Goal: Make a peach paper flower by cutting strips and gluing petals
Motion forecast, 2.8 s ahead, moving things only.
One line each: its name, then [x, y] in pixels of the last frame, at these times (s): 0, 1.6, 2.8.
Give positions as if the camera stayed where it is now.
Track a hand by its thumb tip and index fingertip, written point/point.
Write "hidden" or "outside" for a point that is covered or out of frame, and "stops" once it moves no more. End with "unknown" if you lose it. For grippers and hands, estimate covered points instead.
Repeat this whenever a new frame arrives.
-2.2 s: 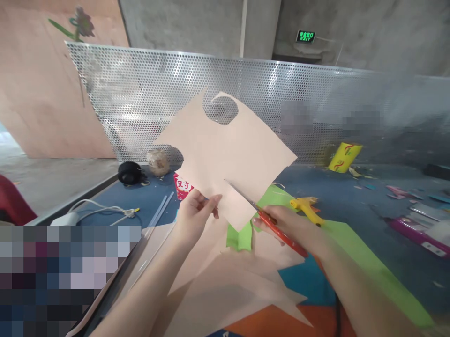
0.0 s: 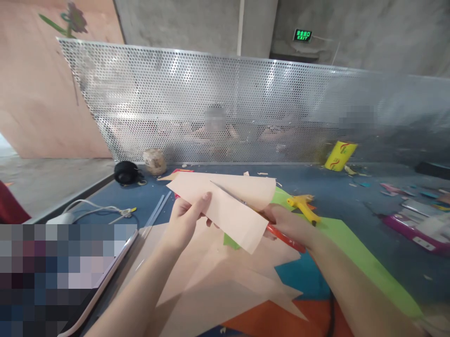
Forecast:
red and yellow scissors: [271, 227] [272, 228] [256, 231]
peach sheet with round cutouts: [225, 192] [214, 202] [214, 190]
left hand: [211, 194]/[212, 209] [213, 200]/[217, 217] [190, 190]/[187, 188]
right hand: [256, 230]/[249, 229] [265, 238]/[259, 230] [254, 245]/[257, 247]

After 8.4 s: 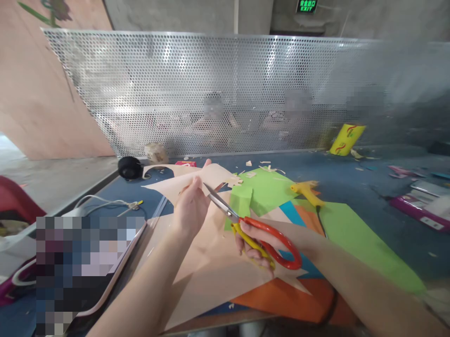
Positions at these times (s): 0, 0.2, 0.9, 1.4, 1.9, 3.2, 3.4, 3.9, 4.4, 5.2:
red and yellow scissors: [243, 225] [243, 224] [242, 223] [241, 222] [241, 221] [243, 219] [242, 219] [241, 218] [243, 211] [273, 179]
peach sheet with round cutouts: [190, 180] [190, 179] [192, 180] [191, 183] [199, 184] [192, 188] [192, 187] [192, 185] [186, 184] [267, 248]
left hand: [202, 175]/[207, 186] [202, 175]/[210, 180] [202, 176]/[210, 184] [204, 177]/[216, 177] [198, 175]/[211, 163] [207, 178]/[218, 163] [208, 178]/[217, 163] [210, 179]/[219, 164] [209, 178]/[225, 174] [234, 224]/[225, 228]
right hand: [235, 225]/[244, 252] [235, 222]/[244, 249] [233, 228]/[241, 247] [233, 228]/[242, 248] [233, 229]/[242, 246] [228, 220]/[242, 243] [230, 222]/[242, 244] [230, 225]/[244, 243] [235, 218]/[247, 234] [244, 193]/[243, 191]

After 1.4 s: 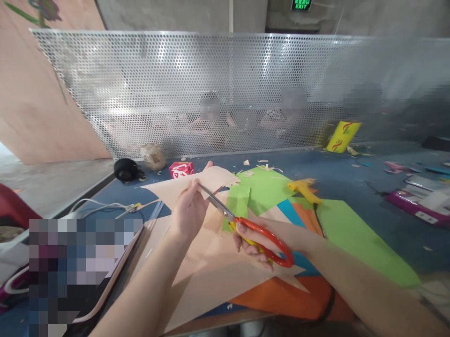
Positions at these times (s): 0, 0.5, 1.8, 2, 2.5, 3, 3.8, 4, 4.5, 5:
red and yellow scissors: [238, 222] [238, 222] [240, 219] [239, 219] [238, 218] [240, 211] [269, 178] [268, 180] [245, 199] [255, 193]
peach sheet with round cutouts: [186, 184] [196, 184] [190, 188] [190, 188] [190, 186] [184, 184] [270, 249] [255, 238] [228, 219] [206, 203]
left hand: [199, 178]/[212, 177] [194, 176]/[206, 163] [202, 179]/[213, 164] [204, 179]/[213, 164] [206, 180]/[215, 164] [204, 179]/[220, 175] [230, 224]/[222, 228] unknown
right hand: [230, 229]/[239, 248] [229, 230]/[239, 247] [225, 221]/[239, 244] [226, 223]/[239, 245] [226, 226]/[241, 244] [231, 218]/[244, 234] [241, 193]/[239, 191] [252, 180]/[239, 195] [232, 221]/[236, 220] [232, 211]/[239, 195]

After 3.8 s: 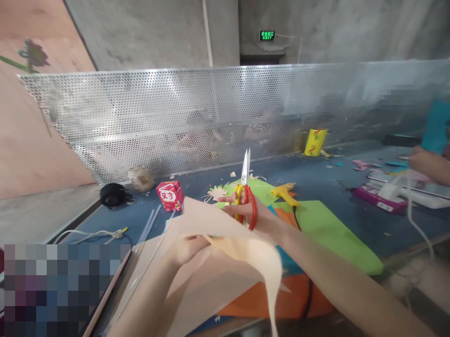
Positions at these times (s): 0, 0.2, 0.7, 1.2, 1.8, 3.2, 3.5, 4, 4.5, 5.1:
red and yellow scissors: [245, 190] [243, 192] [225, 211] [234, 205] [251, 184] [247, 184] [246, 188] [243, 192] [238, 201] [233, 205]
peach sheet with round cutouts: [243, 255] [230, 247] [207, 232] [188, 219] [225, 172] [279, 185] stops
peach paper flower: [217, 194] [217, 194] [217, 194] [217, 194] hidden [213, 188] [209, 191] [223, 253] stops
right hand: [220, 207]/[221, 204] [229, 193]/[219, 208] [214, 234]/[219, 232] [214, 224]/[221, 209] [236, 187]/[237, 185] [246, 186]/[249, 188] [243, 193]/[246, 194] [239, 199]/[245, 202] [235, 209]/[240, 211] [232, 209]/[232, 205]

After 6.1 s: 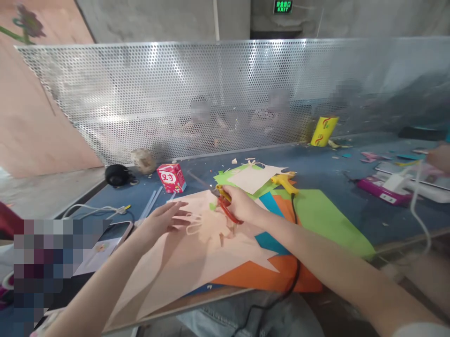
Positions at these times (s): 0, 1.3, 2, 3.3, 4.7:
red and yellow scissors: [219, 198] [240, 178] [243, 192] stops
peach paper strip: [231, 203] [231, 203] [231, 203] [205, 197] [198, 199]
peach paper flower: [210, 227] [204, 190] [191, 199] [192, 230] [192, 230]
left hand: [187, 201]/[190, 205] [201, 188]/[194, 183] [193, 194]/[188, 187] [211, 201]/[209, 200] [202, 188]/[205, 190]
right hand: [217, 207]/[221, 201] [227, 186]/[234, 184] [243, 189]/[246, 185] [233, 173]/[230, 165] [248, 194]/[249, 188]

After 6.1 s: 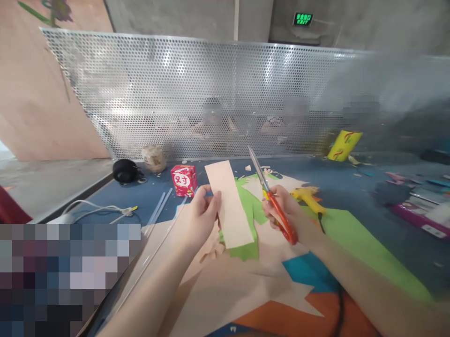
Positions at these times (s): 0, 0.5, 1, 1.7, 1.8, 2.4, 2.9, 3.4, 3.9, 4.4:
red and yellow scissors: [269, 195] [271, 191] [269, 189] [263, 206] [260, 211] [262, 206] [262, 207] [262, 213] stops
peach paper strip: [229, 204] [228, 213] [228, 206] [229, 198] [228, 198] [220, 187] [206, 180] [169, 169] stops
right hand: [257, 204]/[267, 200] [262, 198]/[272, 195] [261, 198]/[272, 194] [252, 221]/[262, 206] [251, 224]/[261, 208] [252, 219]/[262, 206] [251, 219]/[261, 208] [251, 228]/[264, 214] [252, 232]/[264, 218] [251, 230]/[264, 218]

